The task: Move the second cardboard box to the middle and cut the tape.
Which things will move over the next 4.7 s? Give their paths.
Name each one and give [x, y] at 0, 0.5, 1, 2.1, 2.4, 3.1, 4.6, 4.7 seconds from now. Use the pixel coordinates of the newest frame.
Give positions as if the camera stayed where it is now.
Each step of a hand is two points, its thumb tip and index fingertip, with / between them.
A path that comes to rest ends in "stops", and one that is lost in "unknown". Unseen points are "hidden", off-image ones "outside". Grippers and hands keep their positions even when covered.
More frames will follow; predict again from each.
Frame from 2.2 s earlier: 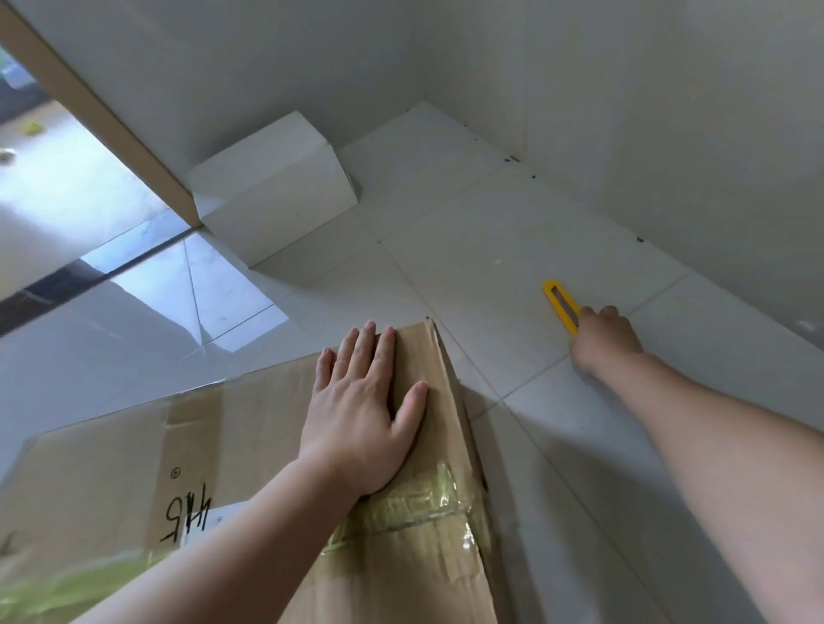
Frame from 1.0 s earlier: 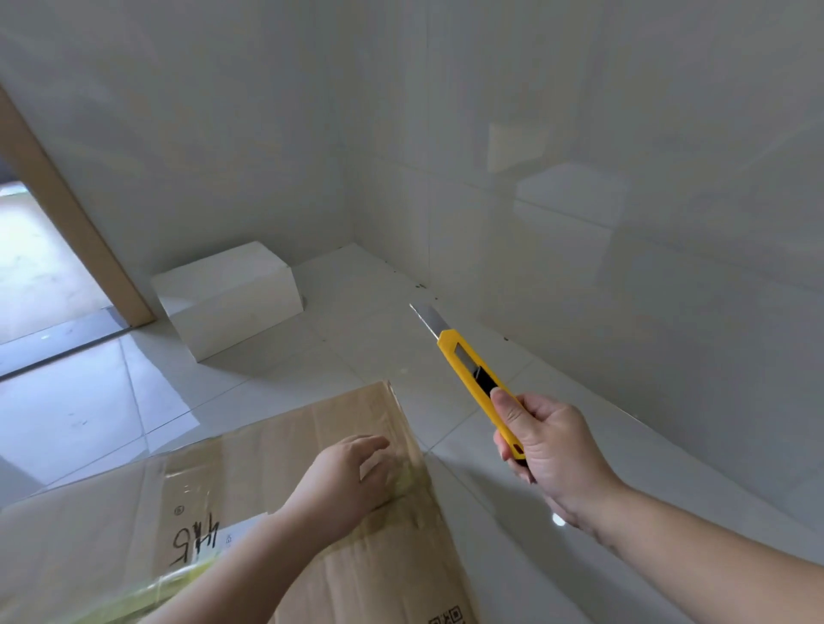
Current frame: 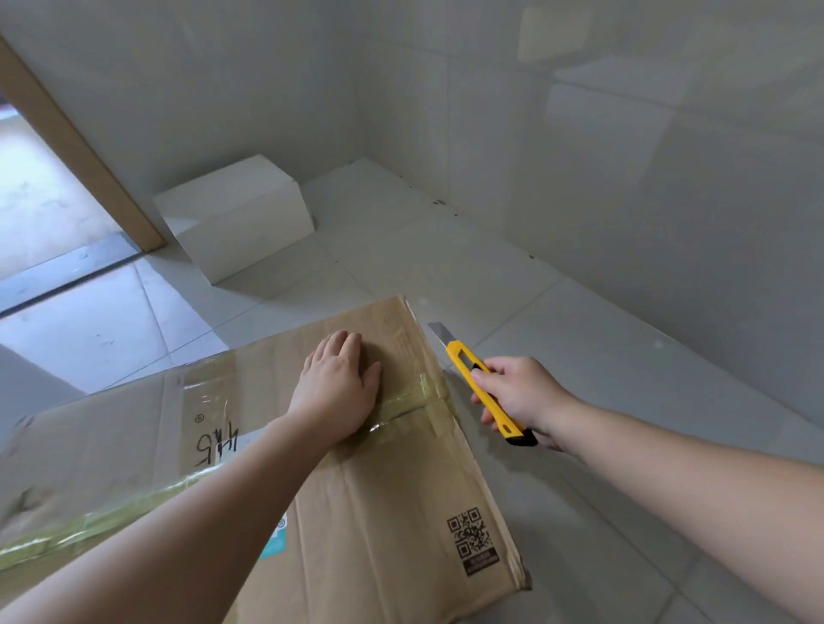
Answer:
taped brown cardboard box: [251, 470] [251, 470] [251, 470] [282, 470] [279, 467] [277, 465] [271, 474] [272, 474]
yellow utility knife: [483, 386] [488, 391] [517, 414] [537, 449] [540, 458] [540, 461] [584, 478] [582, 476]
left hand: [376, 357]/[360, 334] [366, 365]/[360, 338] [398, 364]/[394, 334] [414, 365]/[434, 369] [415, 362]/[434, 368] [413, 360]/[435, 364] [417, 391]/[447, 402] [416, 390]/[444, 403]
right hand: [477, 372]/[467, 384] [478, 379]/[468, 378] [506, 403]/[490, 406] [522, 434]/[517, 450] [518, 439]/[515, 455] [523, 445]/[531, 468] [565, 465]/[556, 472] [564, 466]/[556, 473]

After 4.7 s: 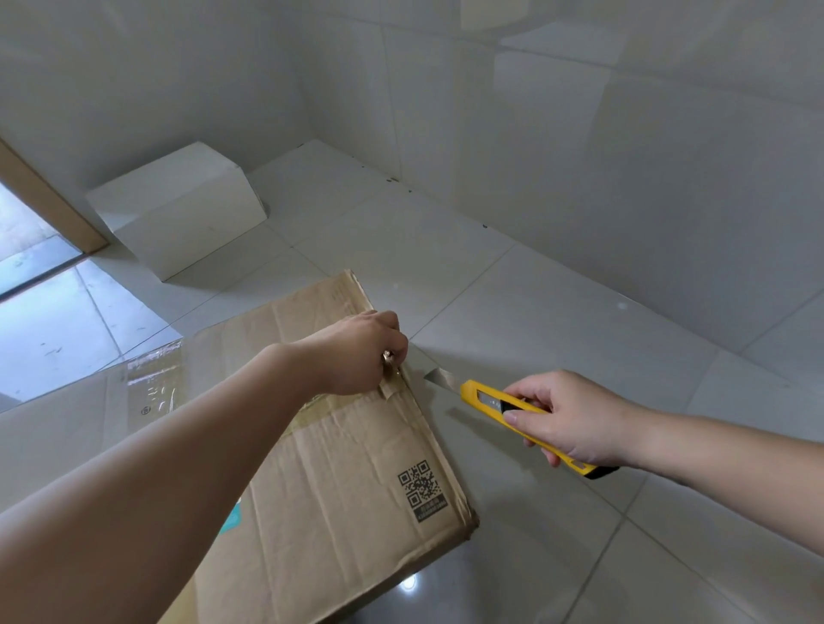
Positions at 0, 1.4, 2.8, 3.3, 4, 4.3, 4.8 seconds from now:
taped brown cardboard box: [229, 457] [226, 462] [203, 408] [195, 386] [245, 354] [265, 346] [310, 320]
yellow utility knife: [523, 421] [531, 442] [307, 420] [300, 341] [333, 313] [367, 317] [491, 458]
left hand: [365, 360]/[394, 369] [377, 351]/[420, 348] [75, 386]/[47, 371] [66, 390]/[29, 380] [147, 396]/[106, 386] [190, 393]/[140, 394] [312, 472]/[273, 457]
right hand: [506, 413]/[499, 421] [511, 434]/[507, 442] [269, 426]/[300, 432] [276, 344]/[298, 348] [308, 319]/[330, 320] [352, 324]/[371, 322] [472, 436]/[467, 458]

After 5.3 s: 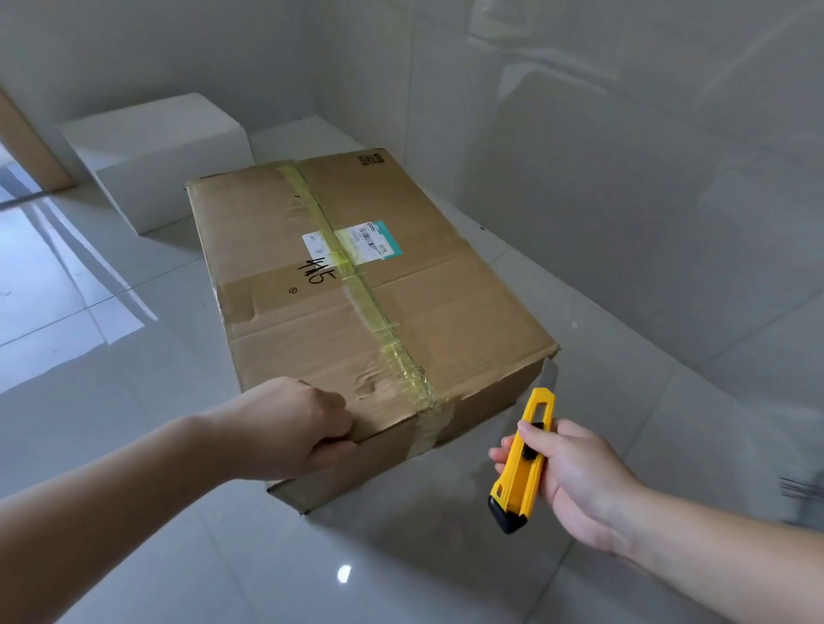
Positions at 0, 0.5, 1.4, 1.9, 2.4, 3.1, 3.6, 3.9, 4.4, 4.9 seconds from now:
yellow utility knife: [525, 448] [523, 444] [469, 486] [449, 497] [442, 501] [435, 509] [419, 528] [484, 526] [460, 468] [473, 450]
left hand: [352, 443]/[318, 441] [368, 432]/[340, 440] [366, 439]/[332, 438] [368, 434]/[337, 438] [369, 434]/[337, 437] [366, 438]/[330, 434] [358, 411]/[326, 423] [348, 444]/[319, 436] [321, 418]/[293, 423] [352, 447]/[325, 436]
right hand: [518, 426]/[509, 432] [515, 422]/[505, 423] [458, 459]/[454, 464] [440, 469]/[438, 475] [434, 473]/[431, 482] [428, 472]/[425, 481] [407, 488]/[404, 498] [458, 500]/[464, 509] [465, 485]/[440, 437] [476, 470]/[453, 423]

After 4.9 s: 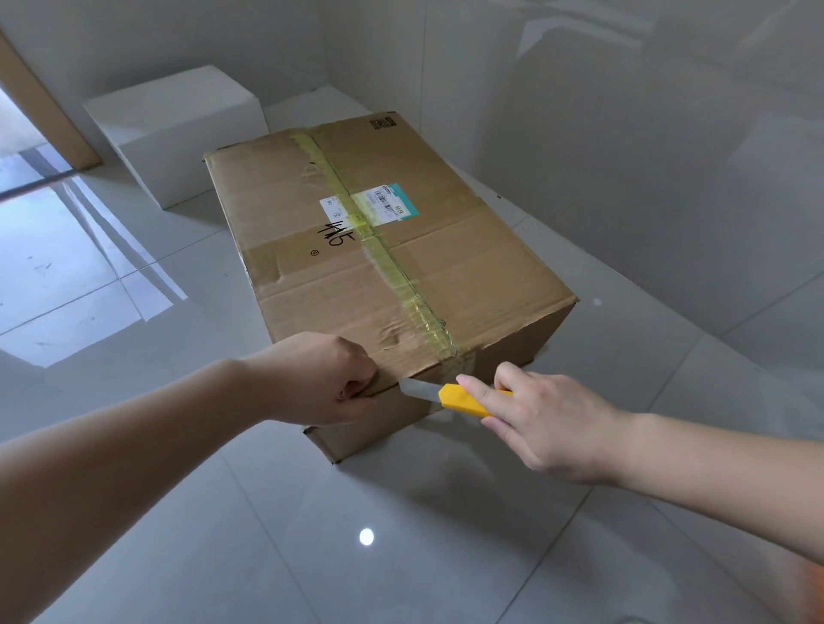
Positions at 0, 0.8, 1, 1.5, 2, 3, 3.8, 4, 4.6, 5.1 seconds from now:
taped brown cardboard box: [377, 252] [379, 250] [379, 251] [381, 250] [385, 248] [380, 240] [377, 243] [378, 244] [400, 292] [400, 299]
yellow utility knife: [482, 404] [500, 403] [502, 387] [566, 397] [505, 314] [539, 451] [476, 215] [479, 214] [517, 278] [464, 220]
left hand: [365, 400]/[340, 390] [366, 391]/[342, 393] [365, 391]/[341, 394] [410, 389]/[372, 378] [432, 361]/[407, 373] [436, 345]/[410, 361] [329, 283]/[308, 257] [305, 270]/[269, 257] [322, 326]/[276, 296] [307, 220]/[276, 195]
right hand: [484, 423]/[463, 379] [492, 411]/[476, 358] [499, 398]/[484, 346] [564, 411]/[542, 368] [509, 332]/[512, 304] [506, 393]/[491, 421] [487, 232]/[488, 228] [486, 231]/[493, 222] [523, 284]/[535, 288] [478, 234]/[480, 227]

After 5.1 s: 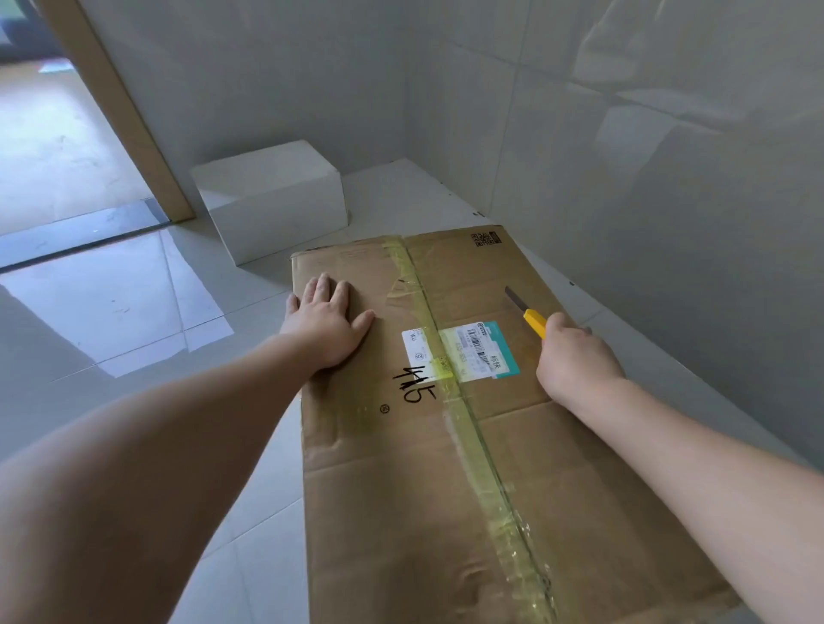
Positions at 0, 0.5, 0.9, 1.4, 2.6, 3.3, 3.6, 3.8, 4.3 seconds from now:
taped brown cardboard box: [457, 405] [456, 405] [438, 443] [430, 487] [422, 475] [422, 473] [421, 475] [424, 474] [428, 478]
yellow utility knife: [539, 325] [538, 330] [508, 351] [455, 363] [330, 343] [326, 338] [331, 341] [340, 350] [343, 357]
left hand: [369, 308]/[341, 277] [369, 268]/[341, 251] [316, 309]/[280, 293] [286, 347]/[272, 325] [289, 312]/[295, 317] stops
right hand: [555, 344]/[558, 335] [553, 347]/[556, 331] [531, 364]/[526, 351] [446, 376]/[468, 374] [339, 356]/[341, 354] [341, 352]/[342, 358] [347, 352]/[348, 360] [357, 363]/[358, 371] [362, 369]/[363, 376]

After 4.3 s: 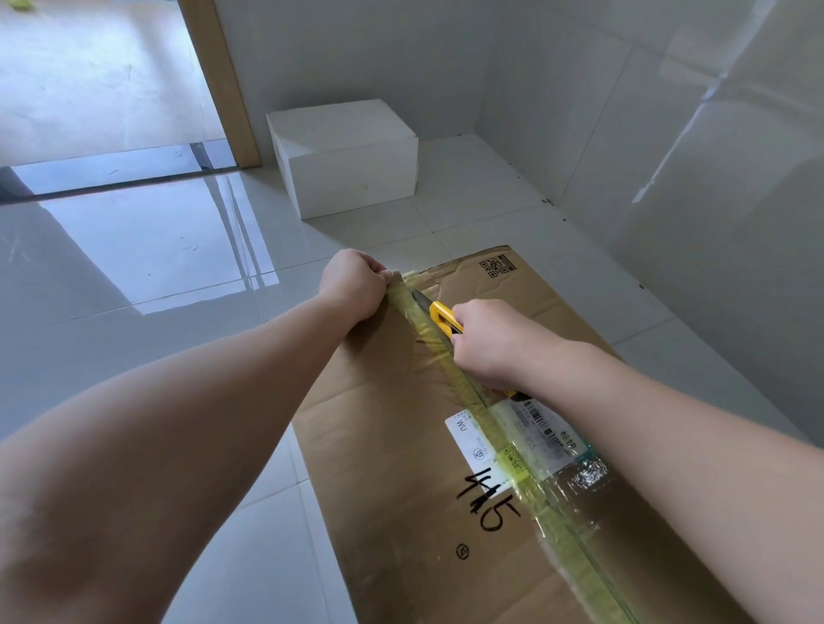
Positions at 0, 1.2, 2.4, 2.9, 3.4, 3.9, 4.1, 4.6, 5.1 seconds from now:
taped brown cardboard box: [505, 457] [511, 465] [514, 469] [515, 474] [519, 480] [524, 489] [525, 489] [527, 491] [533, 499]
yellow utility knife: [448, 323] [475, 356] [479, 373] [496, 396] [503, 408] [522, 432] [521, 434] [537, 462] [571, 513]
left hand: [386, 269]/[385, 275] [387, 269]/[385, 276] [388, 266]/[385, 274] [409, 307]/[444, 308] [420, 357]/[456, 360] [430, 385]/[468, 375] [430, 384]/[470, 376] [446, 393]/[476, 393] [456, 411]/[494, 407]
right hand: [464, 338]/[469, 346] [495, 375]/[494, 386] [499, 393]/[499, 401] [519, 420]/[513, 408] [522, 434]/[521, 426] [543, 455]/[538, 447] [540, 458]/[537, 453] [562, 490]/[548, 465] [601, 536]/[573, 480]

